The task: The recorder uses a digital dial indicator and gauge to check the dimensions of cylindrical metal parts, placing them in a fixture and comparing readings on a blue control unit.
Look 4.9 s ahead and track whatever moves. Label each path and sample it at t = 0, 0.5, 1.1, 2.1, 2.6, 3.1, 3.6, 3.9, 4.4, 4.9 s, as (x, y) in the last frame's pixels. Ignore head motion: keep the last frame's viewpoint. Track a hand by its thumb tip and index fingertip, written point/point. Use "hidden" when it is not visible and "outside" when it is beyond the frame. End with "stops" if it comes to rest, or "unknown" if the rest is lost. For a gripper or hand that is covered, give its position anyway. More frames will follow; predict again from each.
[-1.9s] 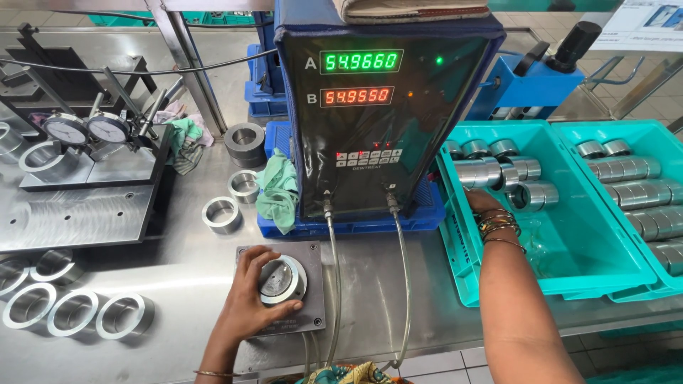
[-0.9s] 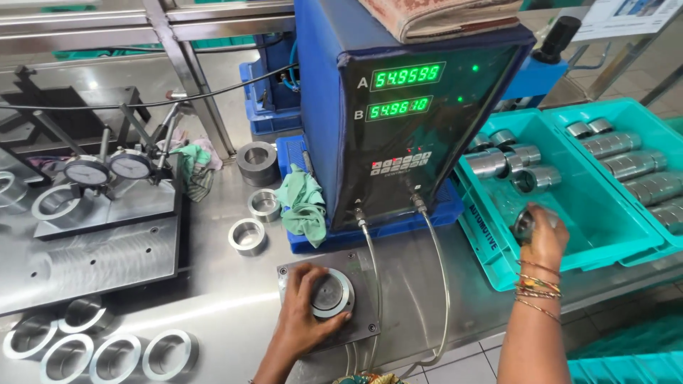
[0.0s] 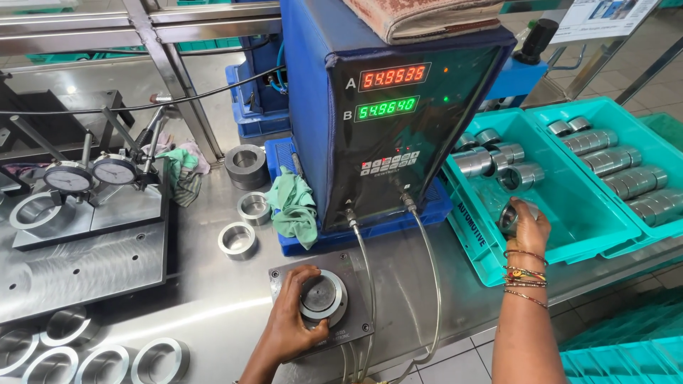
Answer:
shiny steel ring: (321, 295) (329, 293) (240, 279) (247, 262) stops
shiny steel ring: (514, 219) (519, 223) (481, 238) (329, 294) (331, 298) (330, 294) (322, 296) (321, 296) (323, 292) (326, 291)
shiny steel ring: (158, 362) (158, 362) (158, 362) (90, 369) outside (30, 351) stops
shiny steel ring: (104, 367) (104, 367) (104, 367) outside outside hidden hidden hidden hidden hidden
shiny steel ring: (51, 368) (51, 368) (51, 368) outside outside hidden hidden hidden hidden hidden
shiny steel ring: (65, 325) (65, 325) (65, 325) (52, 338) outside hidden hidden hidden hidden hidden
shiny steel ring: (13, 350) (13, 350) (13, 350) outside outside hidden hidden hidden hidden hidden
left hand: (326, 322)/(317, 272) (339, 315)/(321, 271) (256, 283)/(230, 275) (120, 331)/(92, 321) (52, 349)/(26, 341) (348, 319)/(319, 273) (324, 323)/(331, 278) (339, 315)/(323, 266) (340, 311)/(320, 258) (335, 316)/(330, 262)
right hand: (514, 198)/(520, 201) (517, 201)/(522, 203) (476, 236)/(476, 223) (299, 305)/(317, 295) (456, 224)/(469, 233) (498, 171)/(508, 173) (462, 168)/(466, 162) (464, 170)/(468, 160) (465, 168)/(469, 152) (474, 174)/(492, 169)

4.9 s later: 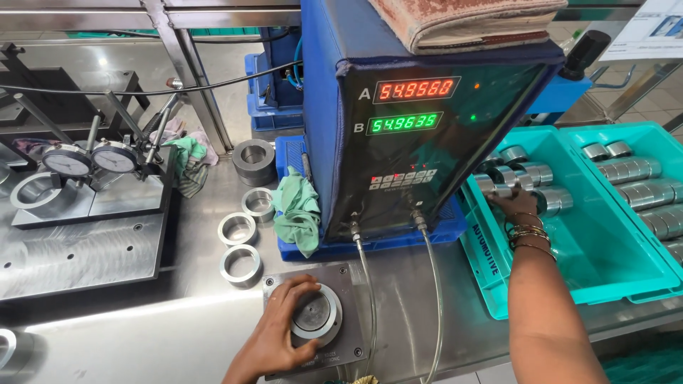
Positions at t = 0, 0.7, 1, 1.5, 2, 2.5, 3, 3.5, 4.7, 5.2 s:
shiny steel ring: (314, 313) (312, 316) (315, 314) (312, 313) (311, 314) (313, 315) (265, 294) (215, 320) (219, 298) (219, 298)
left hand: (317, 347)/(318, 287) (310, 348)/(311, 291) (334, 344)/(311, 282) (325, 344)/(306, 280) (315, 350)/(309, 290) (329, 346)/(308, 286) (290, 314)/(257, 275) (243, 326)/(213, 317) (267, 174)/(246, 133) (252, 176)/(232, 139)
right hand: (487, 198)/(508, 194) (484, 203)/(500, 212) (484, 203)/(501, 210) (484, 203)/(500, 209) (484, 203)/(500, 208) (483, 204)/(500, 209) (486, 204)/(499, 208) (484, 204)/(500, 208) (501, 213)/(512, 220) (503, 216)/(514, 218)

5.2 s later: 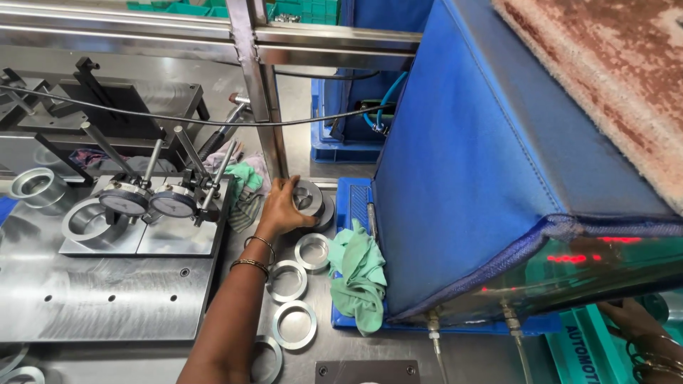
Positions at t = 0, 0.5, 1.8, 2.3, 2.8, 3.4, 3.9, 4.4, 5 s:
thick dark master ring gauge: (304, 199) (252, 284) outside outside outside outside outside outside outside
green wiping cloth: (357, 274) (357, 274) outside outside outside outside outside outside outside
left hand: (312, 223)/(295, 177) (282, 304)/(245, 249) outside outside outside outside outside outside outside
right hand: (592, 298)/(604, 300) (612, 359)/(591, 351) outside outside outside outside outside outside outside

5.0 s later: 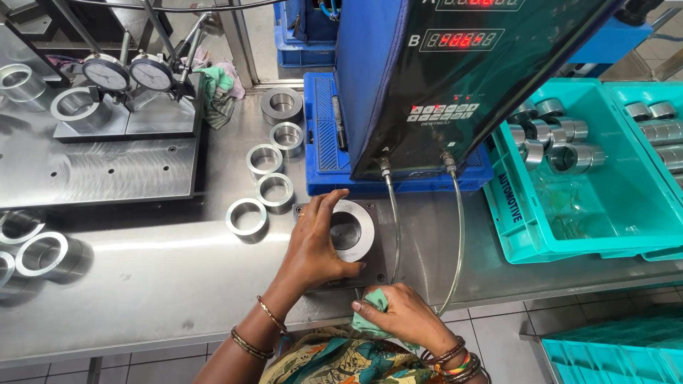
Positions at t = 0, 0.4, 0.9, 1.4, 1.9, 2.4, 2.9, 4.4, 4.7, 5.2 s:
green wiping cloth: (374, 313) (381, 303) (400, 280) (380, 280) stops
left hand: (358, 265)/(344, 188) (353, 267)/(344, 195) (354, 250)/(332, 199) (301, 215)/(311, 196) (303, 213)/(313, 198) (302, 212)/(313, 198) (302, 211)/(314, 200) (332, 231)/(319, 199) (361, 274)/(340, 205) (359, 264)/(344, 211)
right hand: (354, 304)/(377, 315) (362, 295)/(383, 305) (377, 269)/(394, 279) (362, 274)/(380, 273) (364, 274)/(383, 274) (364, 275)/(382, 275) (363, 276)/(382, 276) (364, 275)/(381, 274) stops

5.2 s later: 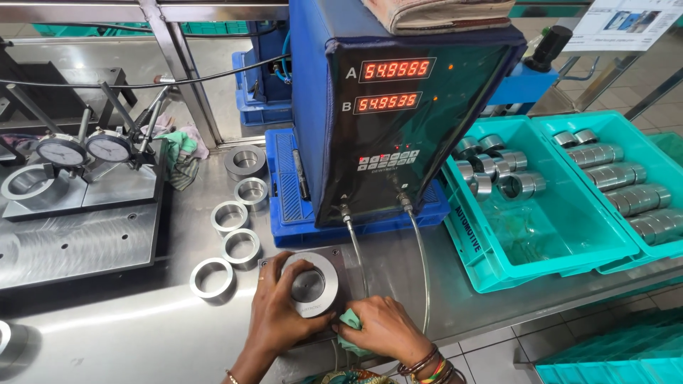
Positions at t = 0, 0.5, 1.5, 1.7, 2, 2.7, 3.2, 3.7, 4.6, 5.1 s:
thick dark master ring gauge: (308, 285) (174, 306) hidden hidden hidden hidden hidden hidden (149, 322) (149, 322)
green wiping cloth: (352, 331) (332, 286) hidden hidden hidden hidden hidden hidden (204, 310) (204, 310)
teal plastic crate: (528, 203) (528, 203) (528, 203) (528, 203) (528, 203) (551, 188) (514, 211) (532, 216) (529, 185) (529, 185)
left hand: (329, 314)/(309, 262) (214, 322)/(168, 297) unknown
right hand: (337, 327)/(350, 318) (322, 281)/(315, 267) unknown

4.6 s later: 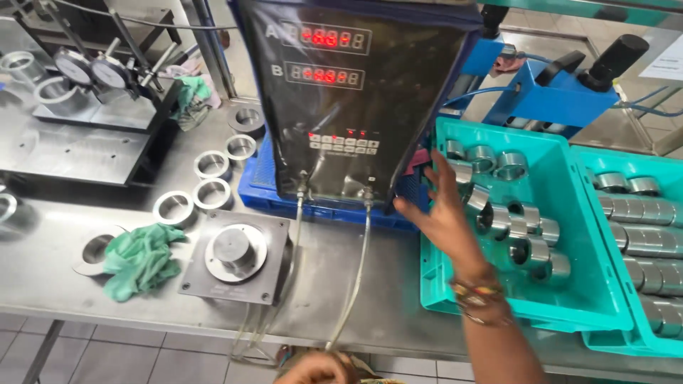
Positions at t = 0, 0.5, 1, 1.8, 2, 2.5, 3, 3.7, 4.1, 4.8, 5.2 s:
thick dark master ring gauge: (245, 118) (245, 118) (245, 118) (248, 101) (205, 118) (224, 241) (236, 247) stops
left hand: (323, 376)/(322, 375) (131, 254)/(141, 254) (245, 120)/(226, 98) (259, 116)/(242, 93) (213, 132)/(206, 99) (226, 275)/(226, 198) (236, 281)/(240, 206) (210, 212)/(231, 210) (210, 212)/(234, 212) (209, 213)/(235, 211) (214, 216)/(240, 216)
right hand: (398, 209)/(436, 158) (367, 144)/(422, 121) (366, 139)/(413, 114) (375, 143)/(430, 123) (373, 146)/(424, 126) (365, 147)/(420, 124) (365, 149)/(418, 126) (350, 149)/(408, 126) stops

